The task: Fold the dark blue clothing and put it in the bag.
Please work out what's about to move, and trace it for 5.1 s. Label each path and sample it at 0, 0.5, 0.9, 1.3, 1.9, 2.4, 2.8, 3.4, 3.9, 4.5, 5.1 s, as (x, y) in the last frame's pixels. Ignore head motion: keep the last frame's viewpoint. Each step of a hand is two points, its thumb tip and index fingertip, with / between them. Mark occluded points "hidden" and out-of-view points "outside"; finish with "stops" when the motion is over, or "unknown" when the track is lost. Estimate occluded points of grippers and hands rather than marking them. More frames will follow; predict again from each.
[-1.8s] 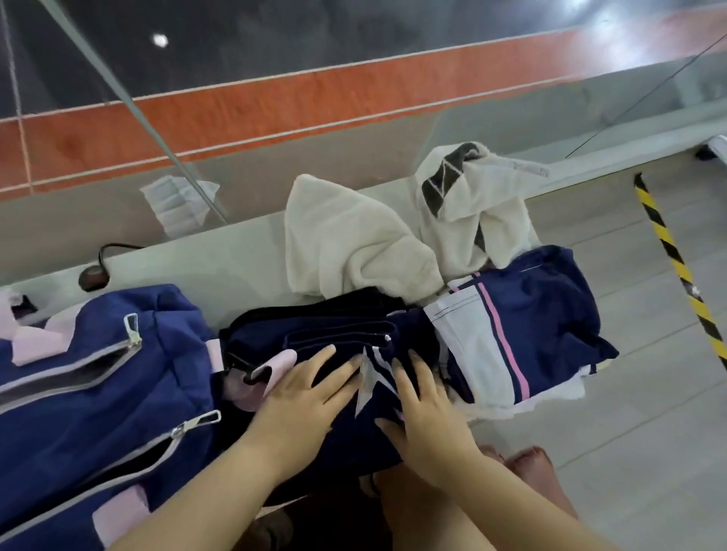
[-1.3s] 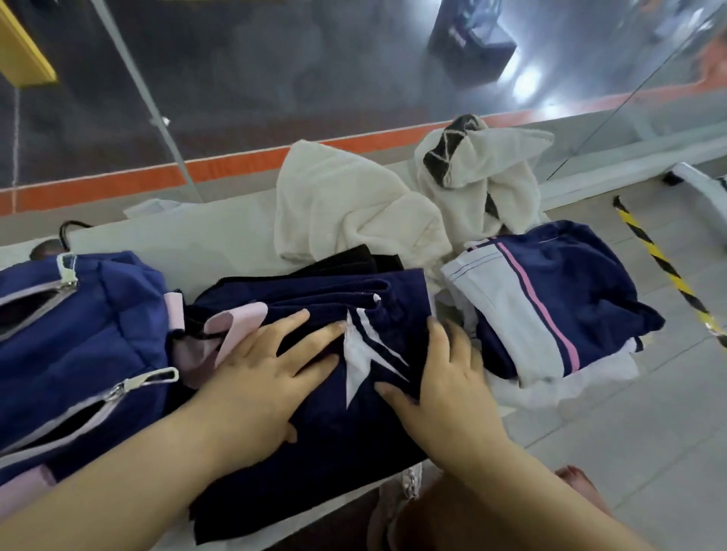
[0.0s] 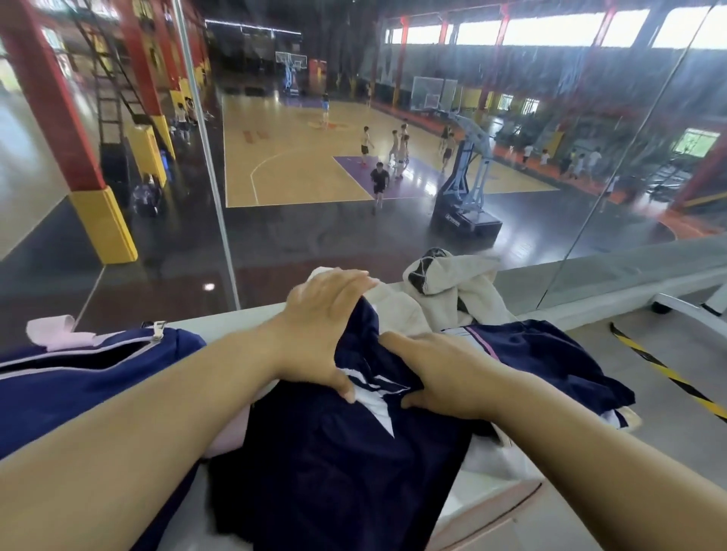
dark blue garment: (346, 426) (359, 408) (364, 439) (359, 447) (370, 450) (386, 465) (372, 454) (356, 470) (351, 460) (236, 365) (167, 410)
blue duffel bag with pink straps: (80, 392) (80, 392) (80, 392) (80, 392) (80, 392) (80, 392) (80, 392) (80, 392) (80, 392) outside outside
left hand: (359, 401)/(378, 283) (353, 375)/(365, 339) (330, 402)/(343, 374) outside/(333, 419) outside/(345, 446) (350, 514)/(353, 430) (361, 479)/(352, 425) (356, 542)/(355, 403) (208, 524)/(205, 461) (85, 529)/(113, 517) (10, 472)/(22, 467)
right hand: (396, 393)/(385, 351) (393, 356)/(387, 313) (425, 382)/(403, 371) outside/(387, 422) (433, 516)/(395, 450) (435, 489)/(398, 440) outside/(412, 422) (382, 486)/(370, 405) (376, 486)/(391, 444) (249, 392)/(268, 349) (219, 424)/(238, 392)

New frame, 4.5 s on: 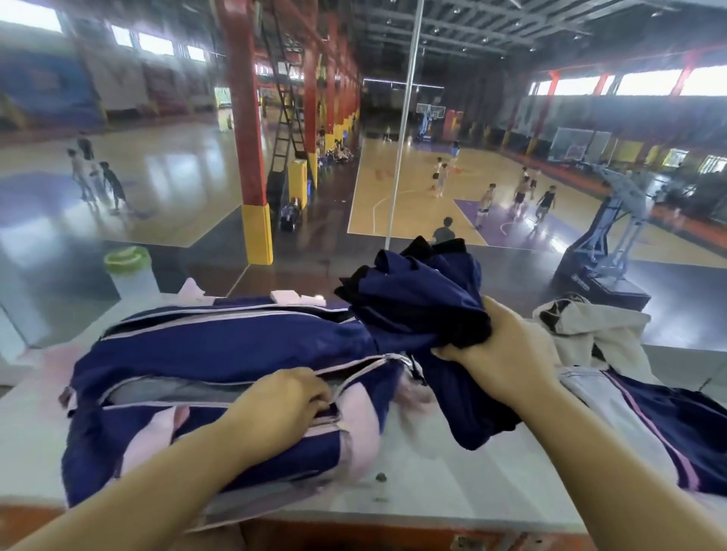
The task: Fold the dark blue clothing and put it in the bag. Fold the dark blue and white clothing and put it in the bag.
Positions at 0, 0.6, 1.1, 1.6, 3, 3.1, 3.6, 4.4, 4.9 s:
dark blue garment: (432, 324) (402, 337) (345, 413) (337, 379) (304, 357) (314, 367) (323, 376) (270, 395) (270, 395)
dark blue and white garment: (653, 432) (653, 432) (653, 432) (653, 432) (653, 432) (653, 432) (653, 432) (653, 432) (688, 449)
blue duffel bag with pink straps: (227, 392) (262, 420) (252, 418) (270, 435) (276, 415) (271, 419) (278, 419) (285, 374) (285, 374)
left hand: (327, 397)/(331, 403) (282, 357)/(284, 357) (295, 282)/(284, 287) (286, 339)/(279, 335) (193, 510)/(243, 485) (195, 486)/(235, 467) (239, 436)/(250, 422) (563, 468)/(552, 450) (590, 449)/(597, 398)
right hand: (439, 343)/(455, 319) (425, 353)/(440, 337) (377, 395)/(347, 357) (328, 387)/(350, 360) (310, 390)/(309, 350) (326, 396)/(305, 356) (341, 422)/(316, 381) (611, 498)/(603, 447) (598, 478)/(622, 420)

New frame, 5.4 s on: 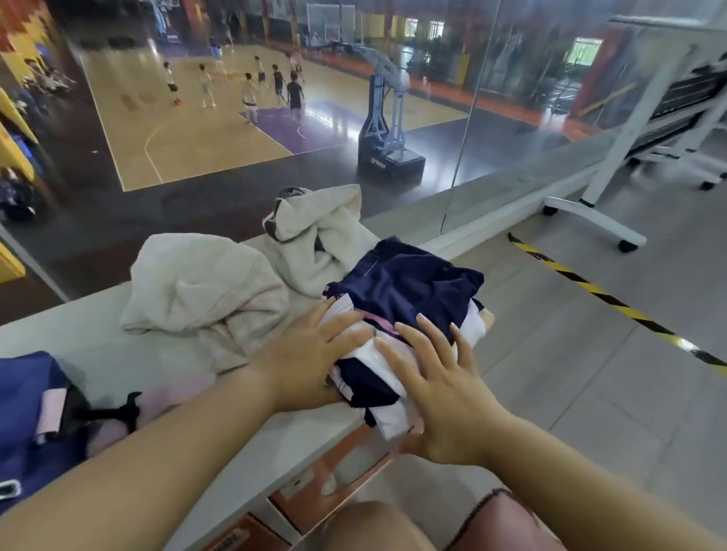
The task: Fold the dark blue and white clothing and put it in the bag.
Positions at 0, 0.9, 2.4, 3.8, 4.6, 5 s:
dark blue and white garment: (403, 324) (396, 387) (346, 444) (316, 317) (338, 351) (359, 340)
left hand: (357, 396)/(372, 334) (362, 399)/(373, 340) (353, 501)/(371, 333) (337, 333)/(334, 325) (353, 331)/(350, 338) (351, 362)/(369, 333)
right hand: (392, 450)/(379, 339) (406, 376)/(388, 339) (385, 387)/(398, 346) (350, 358)/(336, 320) (361, 384)/(373, 328) (367, 406)/(370, 298)

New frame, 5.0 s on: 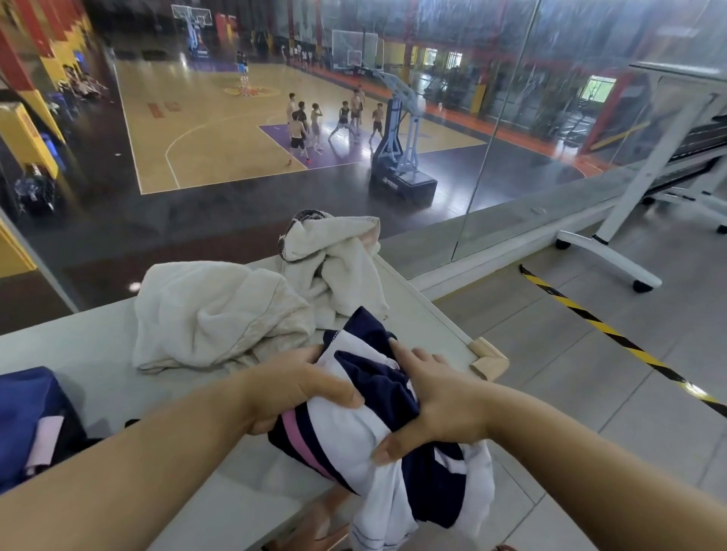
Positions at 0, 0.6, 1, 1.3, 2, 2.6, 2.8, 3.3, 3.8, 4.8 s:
dark blue and white garment: (381, 420) (374, 447) (306, 387) (58, 416) hidden hidden hidden hidden hidden hidden
blue duffel bag with pink straps: (34, 423) (34, 423) (34, 423) outside (1, 534) (23, 518) (41, 504) (53, 500) (57, 506) outside
left hand: (359, 410)/(379, 377) (356, 455)/(364, 396) (184, 496)/(202, 409) unknown
right hand: (374, 460)/(382, 336) (368, 500)/(374, 384) (303, 447)/(337, 324) (34, 496)/(140, 317) unknown

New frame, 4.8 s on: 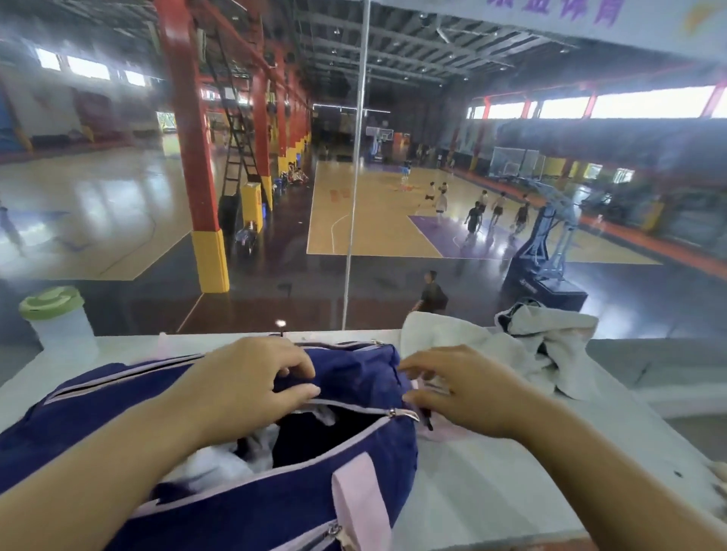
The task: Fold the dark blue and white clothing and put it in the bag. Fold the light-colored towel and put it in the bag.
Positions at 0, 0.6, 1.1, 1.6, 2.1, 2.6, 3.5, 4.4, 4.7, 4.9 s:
beige houndstooth towel: (466, 343) (484, 365) (493, 361) (526, 364) (533, 335) (629, 313) (686, 383) (634, 483) (603, 459) (583, 443)
left hand: (325, 385)/(318, 384) (460, 361)/(454, 359) (454, 336)/(461, 327) (458, 318)/(466, 313) (475, 290)/(476, 267) (546, 193)/(544, 179) (570, 218)/(561, 213) (512, 426)/(530, 437) (505, 373)/(514, 375) (499, 351)/(504, 352)
right hand: (402, 391)/(395, 374) (524, 360)/(532, 346) (529, 336)/(545, 343) (613, 323)/(617, 310) (657, 286)/(658, 259) outside outside outside outside (726, 424)/(726, 431)

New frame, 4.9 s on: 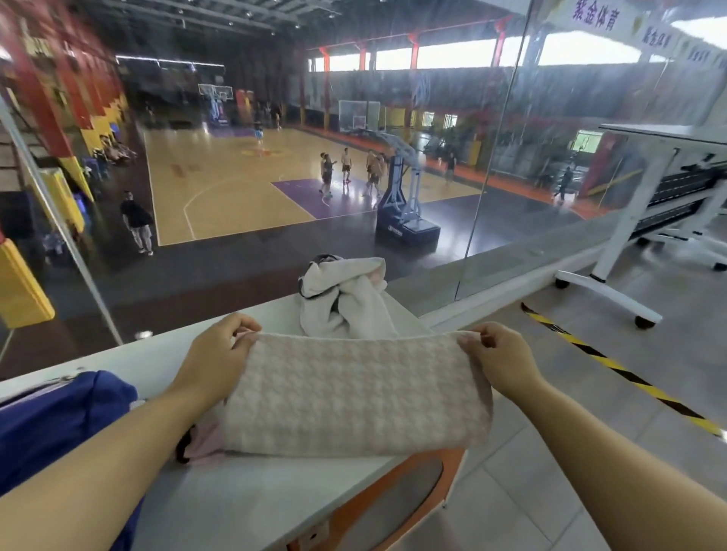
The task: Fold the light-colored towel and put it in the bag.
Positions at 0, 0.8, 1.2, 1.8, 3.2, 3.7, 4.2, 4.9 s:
beige houndstooth towel: (358, 395) (353, 402) (345, 412) (351, 377) (273, 366) (269, 392) (253, 418) (272, 407)
left hand: (255, 330)/(261, 329) (300, 380)/(296, 353) (319, 380)/(304, 353) (373, 309)/(358, 321) (253, 452)/(257, 397) (221, 491)/(230, 458) (210, 479)/(197, 486) (222, 401)/(224, 387)
right hand: (462, 335)/(462, 340) (425, 377)/(450, 363) (427, 359)/(431, 353) (417, 315)/(440, 293) (313, 412)/(303, 386) (325, 495)/(299, 420) (327, 476)/(302, 451) (323, 392)/(320, 383)

